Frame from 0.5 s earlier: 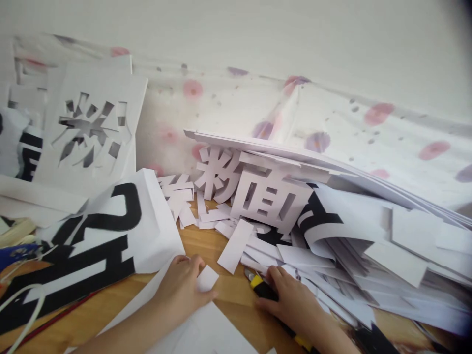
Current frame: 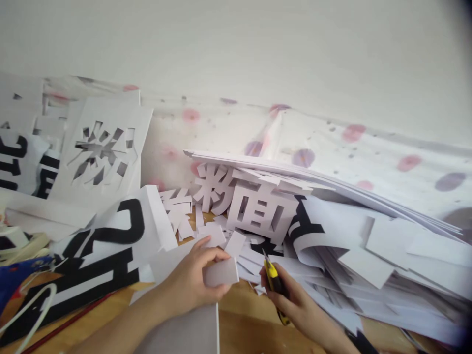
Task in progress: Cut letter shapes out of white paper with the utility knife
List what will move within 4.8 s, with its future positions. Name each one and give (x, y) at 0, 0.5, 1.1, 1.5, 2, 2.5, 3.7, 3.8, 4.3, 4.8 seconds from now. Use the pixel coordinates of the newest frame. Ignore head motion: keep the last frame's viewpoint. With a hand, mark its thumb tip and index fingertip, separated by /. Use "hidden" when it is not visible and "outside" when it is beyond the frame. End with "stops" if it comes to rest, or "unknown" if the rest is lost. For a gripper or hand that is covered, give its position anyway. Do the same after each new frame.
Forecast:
yellow and black utility knife: (275, 282) (247, 291) (250, 290) (251, 288) (251, 277) (252, 286) (251, 277) (253, 273) (261, 259) (266, 262)
white character cutout with pencilled rectangles: (186, 317) (194, 292) (196, 289) (200, 292) (201, 293) (195, 292) (195, 294) (195, 295) (195, 299) (188, 335)
left hand: (222, 283)/(228, 263) (232, 313)/(221, 271) (227, 315)/(219, 275) (232, 319)/(224, 279) (235, 324)/(226, 282) (233, 311)/(221, 271) (238, 319)/(226, 275) (237, 315)/(226, 273) (233, 294)/(238, 263) (213, 265)/(230, 256)
right hand: (268, 290)/(263, 285) (244, 298)/(239, 290) (251, 299)/(242, 287) (250, 295)/(243, 285) (252, 285)/(245, 278) (246, 290)/(240, 285) (246, 280)/(244, 278) (243, 275)/(244, 273) (249, 259)/(252, 264) (250, 256)/(256, 266)

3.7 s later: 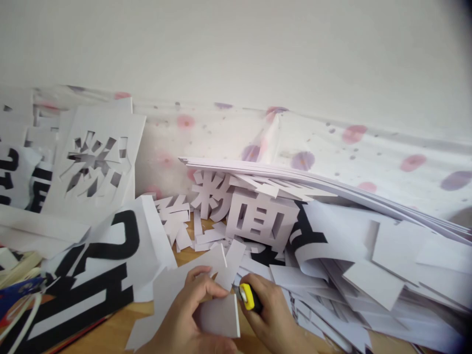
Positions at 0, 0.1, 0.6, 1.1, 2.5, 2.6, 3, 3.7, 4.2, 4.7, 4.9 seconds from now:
yellow and black utility knife: (251, 298) (253, 294) (261, 278) (266, 281) outside (236, 347) (236, 342) (238, 336) (242, 329) (241, 329) (240, 335)
white character cutout with pencilled rectangles: (189, 326) (188, 327) (189, 330) outside outside outside outside outside outside stops
left hand: outside/(223, 300) (234, 353)/(223, 298) (231, 323)/(235, 286) (210, 286)/(228, 275) (205, 283)/(215, 264) (206, 283)/(216, 263) (207, 284)/(216, 264) (210, 289)/(219, 265) (211, 286)/(221, 265) (213, 290)/(223, 267) (210, 285)/(220, 264)
right hand: (246, 302)/(243, 300) (242, 296)/(243, 294) (248, 279)/(252, 283) (249, 275)/(256, 285) outside outside/(226, 348) outside/(224, 342) (239, 342)/(231, 333) (224, 351)/(226, 331) (223, 351)/(221, 334) outside/(228, 344)

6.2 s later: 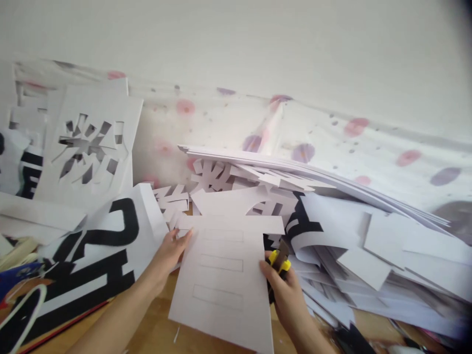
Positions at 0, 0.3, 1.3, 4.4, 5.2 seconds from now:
yellow and black utility knife: (277, 267) (278, 273) (264, 302) (270, 293) (279, 280)
white character cutout with pencilled rectangles: (223, 264) (223, 272) (216, 276) (225, 280) (231, 284)
left hand: (190, 229)/(186, 227) (207, 250)/(215, 255) (203, 252)/(210, 256) (209, 257)/(212, 260) (210, 260)/(215, 263)
right hand: (259, 257)/(255, 260) (261, 274)/(256, 271) (259, 299)/(256, 298) (263, 281)/(261, 288) (271, 275)/(268, 277)

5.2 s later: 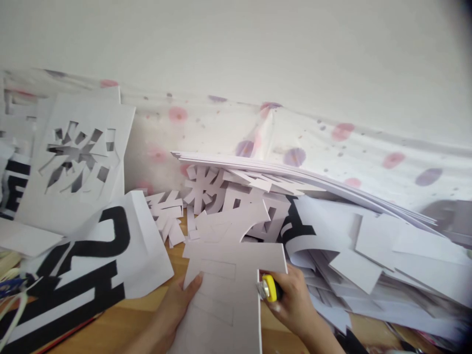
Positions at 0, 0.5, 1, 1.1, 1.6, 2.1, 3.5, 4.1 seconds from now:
yellow and black utility knife: (271, 288) (271, 288) (271, 290) (272, 288) (275, 281) (275, 275) (257, 278) (268, 293)
white character cutout with pencilled rectangles: (225, 293) (225, 293) (225, 294) (226, 295) (227, 295) (220, 280) (189, 268) (195, 288)
left hand: (203, 269)/(209, 272) (202, 269)/(210, 272) (203, 269)/(211, 272) (203, 270)/(211, 273) (205, 270)/(213, 276) (198, 265)/(200, 261) (147, 253)/(159, 252) (155, 258)/(168, 254)
right hand: (264, 283)/(261, 285) (265, 283)/(260, 286) (267, 283)/(261, 287) (267, 282)/(265, 289) (268, 274)/(268, 282) (264, 270)/(260, 272) (247, 277)/(249, 282) (255, 290)/(258, 295)

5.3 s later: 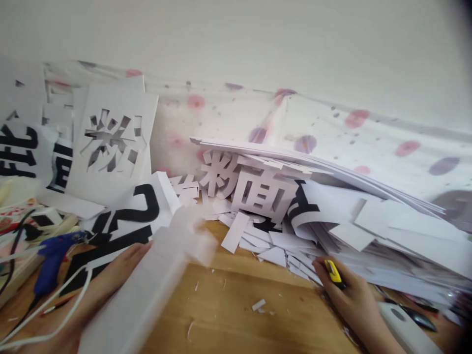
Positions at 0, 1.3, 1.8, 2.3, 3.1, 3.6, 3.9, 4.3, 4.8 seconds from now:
yellow and black utility knife: (335, 274) (291, 272) (275, 269) (278, 270) (269, 266) (270, 269) (264, 277) (260, 268) (258, 262)
white character cutout with pencilled rectangles: hidden (220, 299) (219, 292) (210, 283) (214, 311) (215, 318) (218, 317) (215, 301) (215, 294)
right hand: (313, 265)/(314, 267) (282, 271)/(283, 273) (269, 266)/(268, 264) (268, 273)/(264, 270) (263, 266)/(261, 260) (263, 268)/(259, 257) (257, 280)/(252, 267) (257, 272)/(249, 259) (254, 263)/(252, 248)

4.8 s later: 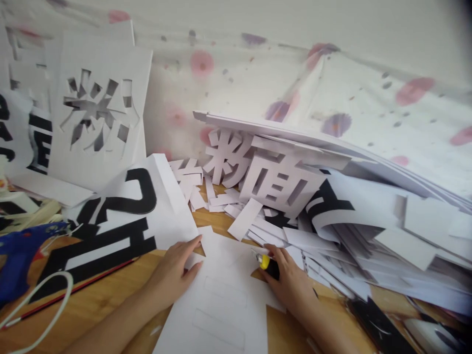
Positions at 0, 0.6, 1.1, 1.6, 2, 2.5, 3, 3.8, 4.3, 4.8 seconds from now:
yellow and black utility knife: (270, 266) (259, 288) (260, 278) (270, 265) (266, 270) (240, 290) (238, 291) (235, 292) (230, 288) (231, 291)
white character cutout with pencilled rectangles: (220, 305) (225, 304) (226, 309) (228, 314) (228, 314) (225, 321) stops
left hand: (197, 263)/(203, 237) (202, 275)/(212, 253) (205, 283)/(212, 251) (192, 255)/(202, 241) (193, 256)/(205, 241) (207, 275)/(219, 258) (207, 276)/(218, 258) (208, 276)/(219, 259) (209, 278)/(218, 257) (211, 279)/(216, 256)
right hand: (266, 267)/(263, 248) (270, 296)/(261, 277) (258, 280)/(253, 275) (268, 266)/(267, 272) (265, 270)/(269, 284) (242, 294)/(243, 296) (238, 294)/(241, 297) (240, 293)/(240, 299) (252, 290)/(239, 299) (255, 298)/(242, 299)

